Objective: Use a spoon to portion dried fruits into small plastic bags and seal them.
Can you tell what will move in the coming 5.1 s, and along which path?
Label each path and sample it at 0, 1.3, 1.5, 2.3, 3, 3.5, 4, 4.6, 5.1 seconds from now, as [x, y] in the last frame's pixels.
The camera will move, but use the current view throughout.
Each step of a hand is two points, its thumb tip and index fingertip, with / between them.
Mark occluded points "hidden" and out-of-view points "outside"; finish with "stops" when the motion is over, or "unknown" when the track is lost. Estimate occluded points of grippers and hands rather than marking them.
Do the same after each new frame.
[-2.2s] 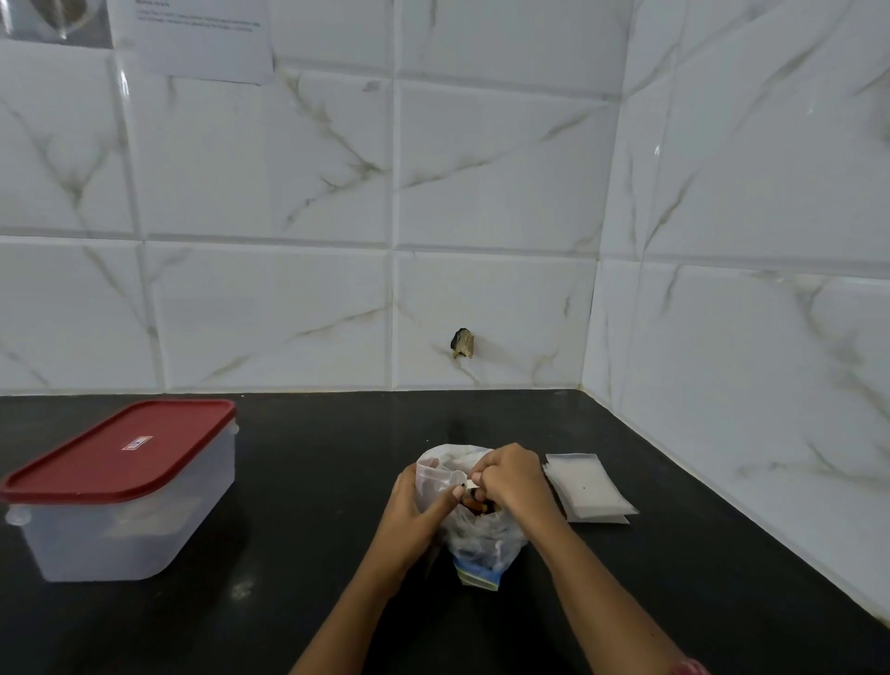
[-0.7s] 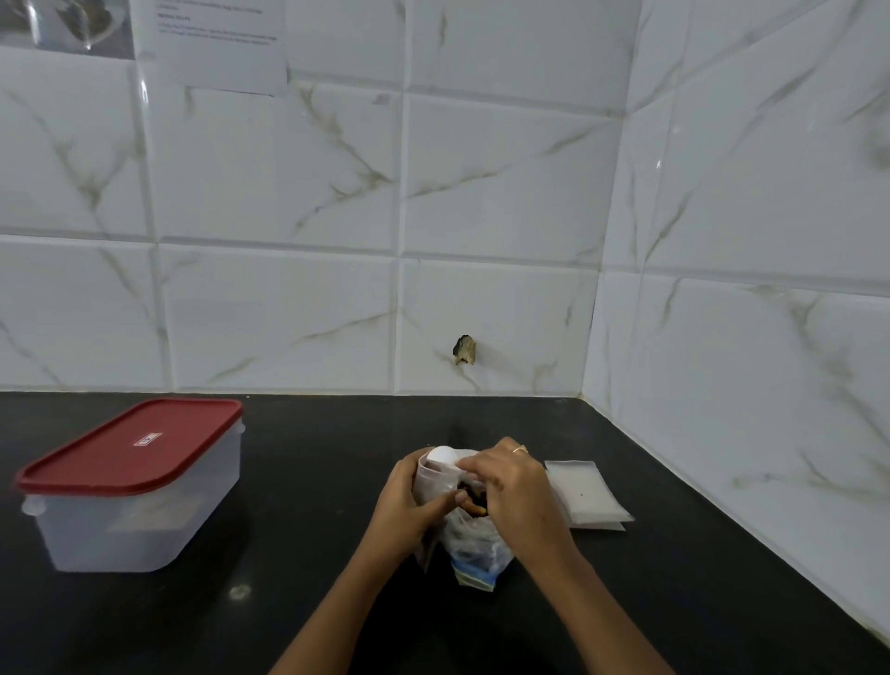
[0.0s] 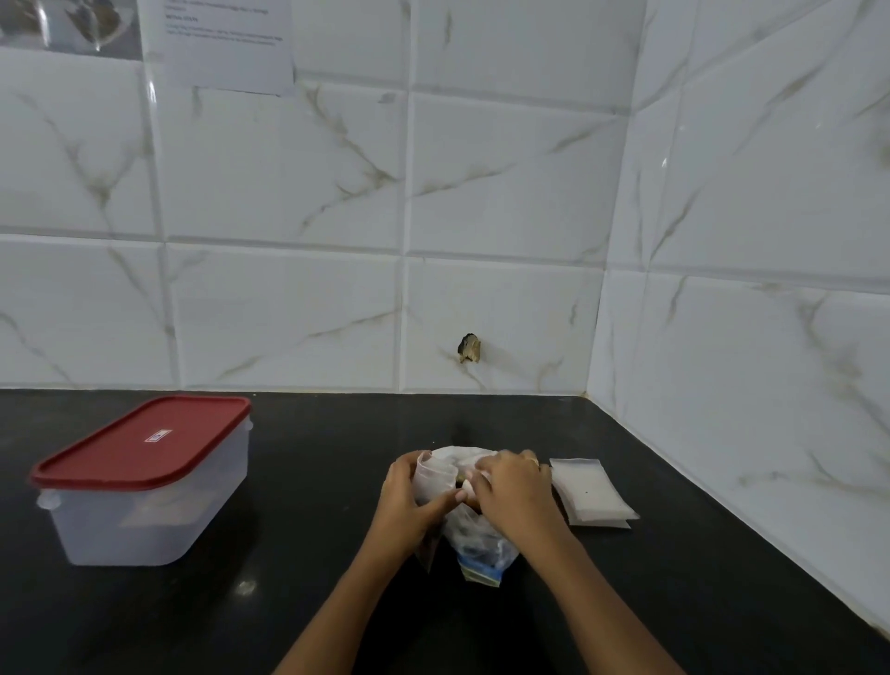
white plastic spoon: [467, 486] [483, 495] stops
small clear zip bag: [434, 487] [382, 505] [384, 505] [377, 506] [344, 500] [320, 474] [311, 467] [321, 470] [306, 477]
left hand: [472, 491]/[433, 451] [363, 463]/[368, 465] [367, 464]/[370, 464] [361, 469]/[372, 475] [323, 454]/[334, 466] [294, 451]/[299, 453] [289, 448]/[280, 436] [306, 450]/[297, 433] [405, 407]/[385, 373]
right hand: [473, 460]/[474, 460] [402, 468]/[417, 440] [402, 468]/[418, 439] [387, 466]/[405, 438] [372, 464]/[372, 465] [349, 442]/[341, 449] [328, 465]/[328, 450] [340, 459]/[337, 444] [434, 415]/[421, 386]

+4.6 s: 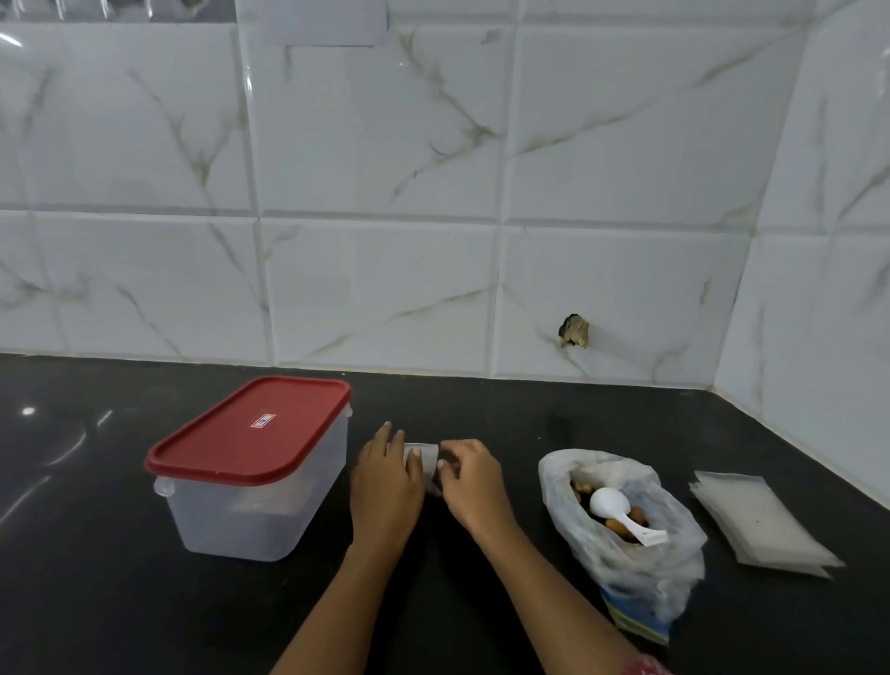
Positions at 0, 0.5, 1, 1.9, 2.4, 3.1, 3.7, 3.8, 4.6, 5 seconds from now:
white plastic spoon: [622, 514] [622, 514] [622, 514] [622, 514] [622, 514] [622, 514] [622, 514] [614, 504] [647, 512] [653, 518]
small clear zip bag: [762, 519] [762, 519] [762, 519] [784, 492] [712, 419] [580, 465] [581, 479] [579, 484] [594, 531] [597, 540]
left hand: [409, 442]/[398, 421] [531, 403]/[503, 360] [709, 461]/[695, 402] [744, 483]/[717, 466] [741, 429]/[647, 372] [598, 492]/[564, 413] [617, 506]/[565, 442] [621, 515]/[561, 447] [638, 564]/[578, 486] [631, 569]/[580, 491]
right hand: [445, 455]/[440, 436] [564, 414]/[544, 376] [742, 452]/[718, 412] [792, 475]/[789, 466] [704, 461]/[702, 451] [573, 452]/[573, 476] [619, 463]/[614, 470] [621, 512]/[625, 511] [673, 514]/[655, 500] [688, 502]/[659, 510]

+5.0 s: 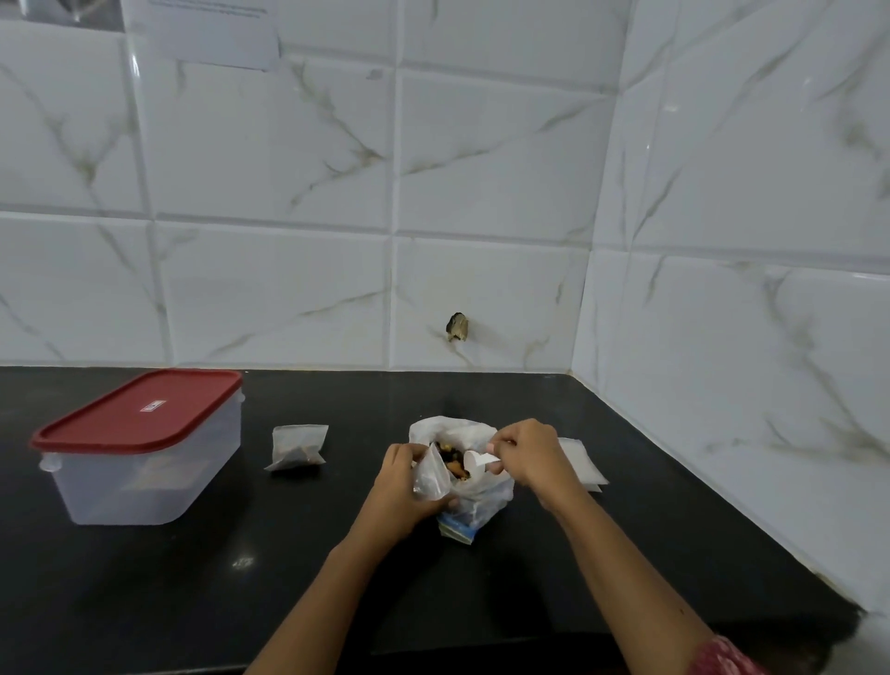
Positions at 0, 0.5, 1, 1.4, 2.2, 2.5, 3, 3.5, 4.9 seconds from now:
white plastic spoon: [480, 459] [482, 465] [481, 466] [470, 464] [486, 431] [471, 435] [447, 427] [464, 444] [491, 417]
small clear zip bag: [431, 475] [436, 474] [438, 471] [429, 474] [433, 448] [440, 443] [433, 446] [404, 448] [442, 437]
left hand: [459, 495]/[430, 445] [461, 492]/[430, 438] [460, 488]/[433, 436] [456, 493]/[426, 442] [470, 465]/[431, 427] [479, 455]/[451, 429] [471, 457]/[441, 422] [433, 449]/[401, 431] [474, 449]/[442, 414]
right hand: [502, 444]/[485, 453] [506, 451]/[493, 463] [505, 459]/[494, 473] [492, 450]/[484, 465] [512, 434]/[497, 438] [489, 423]/[474, 424] [487, 431]/[469, 433] [491, 443]/[478, 442] [518, 415]/[505, 418]

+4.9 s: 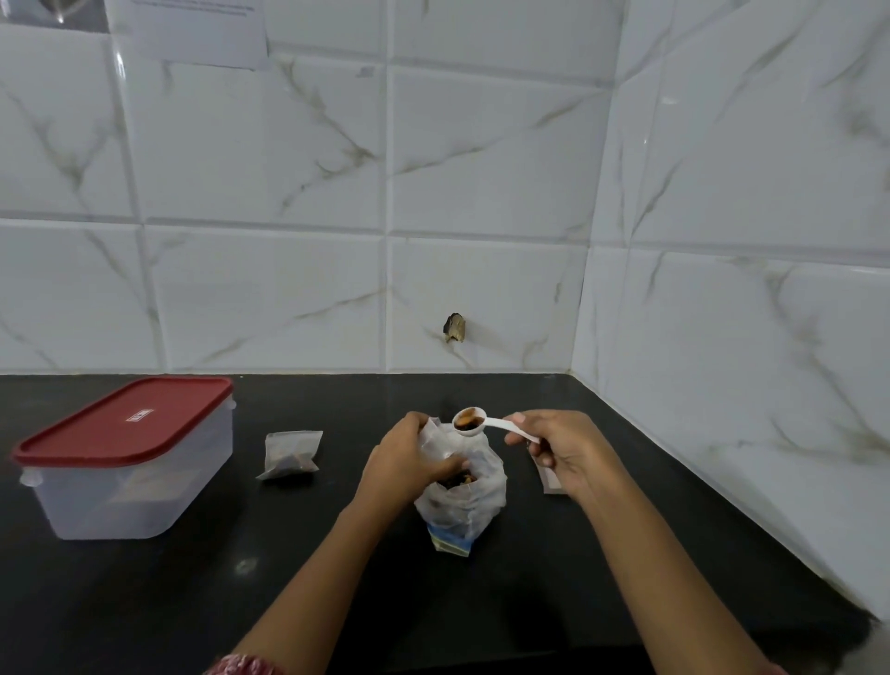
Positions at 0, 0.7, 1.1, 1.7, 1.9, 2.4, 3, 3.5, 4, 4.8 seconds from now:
white plastic spoon: [487, 422] [439, 429] [459, 414] [461, 462] [460, 461] [456, 466] [471, 463] [459, 426] [435, 425] [443, 420]
small clear zip bag: [437, 444] [429, 445] [424, 443] [408, 464] [410, 468] [413, 468] [408, 459] [434, 443] [425, 443] [424, 445]
left hand: [470, 455]/[437, 419] [466, 450]/[436, 422] [464, 450]/[433, 420] [432, 469]/[399, 446] [433, 469]/[402, 446] [439, 469]/[406, 444] [444, 463]/[402, 436] [469, 449]/[436, 420] [458, 442]/[430, 418] [454, 449]/[423, 422]
right hand: [515, 419]/[501, 423] [475, 448]/[458, 440] [492, 418]/[481, 408] [490, 466]/[478, 466] [477, 454]/[464, 458] [471, 456]/[462, 460] [495, 462]/[485, 465] [490, 421]/[475, 422] [475, 444]/[458, 431] [478, 431]/[463, 418]

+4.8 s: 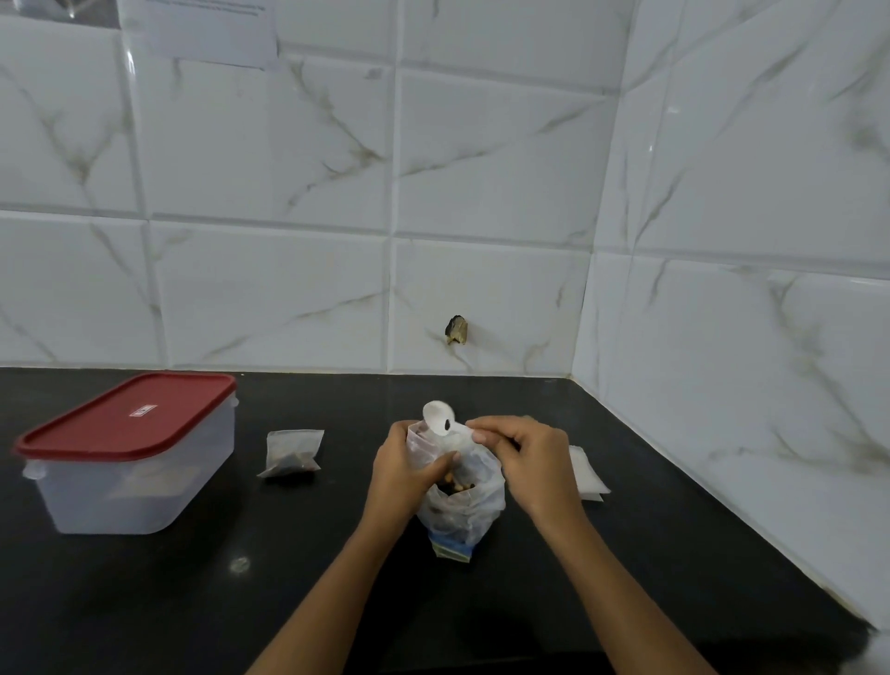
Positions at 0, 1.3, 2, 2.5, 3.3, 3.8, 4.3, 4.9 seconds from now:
white plastic spoon: [448, 422] [436, 452] [454, 440] [491, 440] [488, 455] [486, 465] stops
small clear zip bag: [427, 447] [421, 460] [432, 458] [457, 443] [419, 441] [371, 436] [372, 462] [368, 465]
left hand: [457, 451]/[426, 423] [458, 458]/[429, 430] [465, 461]/[431, 431] [490, 444]/[456, 424] [451, 448]/[405, 410] [399, 446]/[361, 400] [373, 435]/[373, 433] [371, 437]/[376, 439]
right hand: [482, 433]/[467, 420] [477, 454]/[463, 445] [486, 441]/[475, 438] [509, 449]/[499, 452] [459, 424]/[456, 413] [400, 437]/[405, 414] [407, 437]/[416, 411] [389, 444]/[400, 409]

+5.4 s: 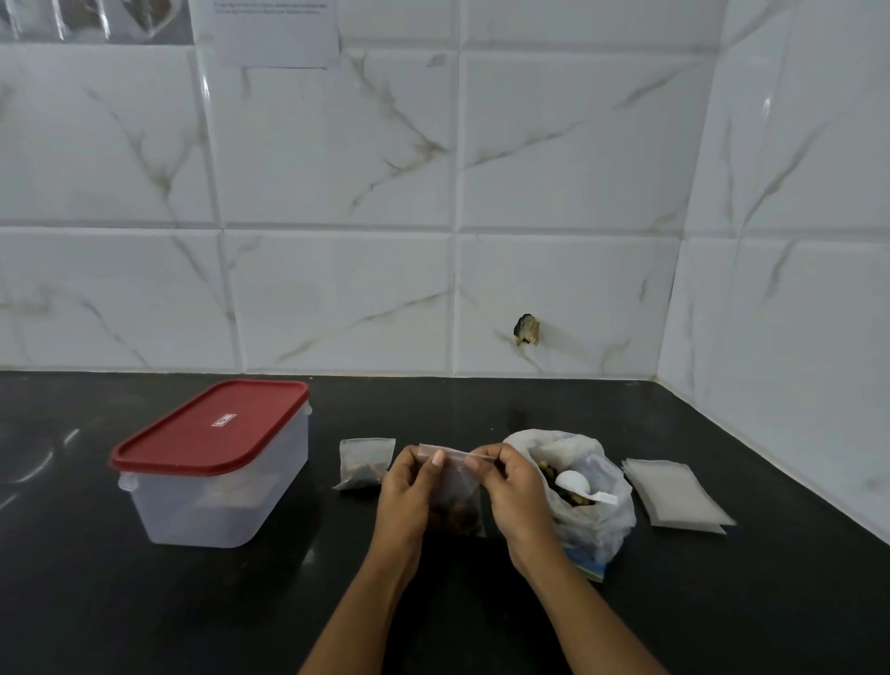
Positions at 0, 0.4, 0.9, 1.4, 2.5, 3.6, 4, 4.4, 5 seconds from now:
small clear zip bag: [455, 490] [449, 486] [424, 471] [365, 456] [358, 478] stops
small clear zip bag: [677, 493] [677, 493] [677, 493] [677, 493] [677, 493] [677, 493] [677, 493] [688, 498] [692, 473]
left hand: [442, 451]/[451, 458] [426, 444]/[445, 450] [402, 446]/[413, 468] [342, 456]/[334, 442] [448, 412]/[419, 377] [645, 472]/[638, 460] [644, 470]/[641, 457] [658, 484]/[649, 466] [663, 473]/[647, 453]
right hand: [466, 453]/[466, 458] [464, 449]/[463, 452] [430, 455]/[441, 446] [375, 446]/[391, 435] [469, 406]/[477, 373] [680, 483]/[690, 461] [711, 488]/[711, 463] [693, 502]/[717, 477] [717, 467]/[711, 456]

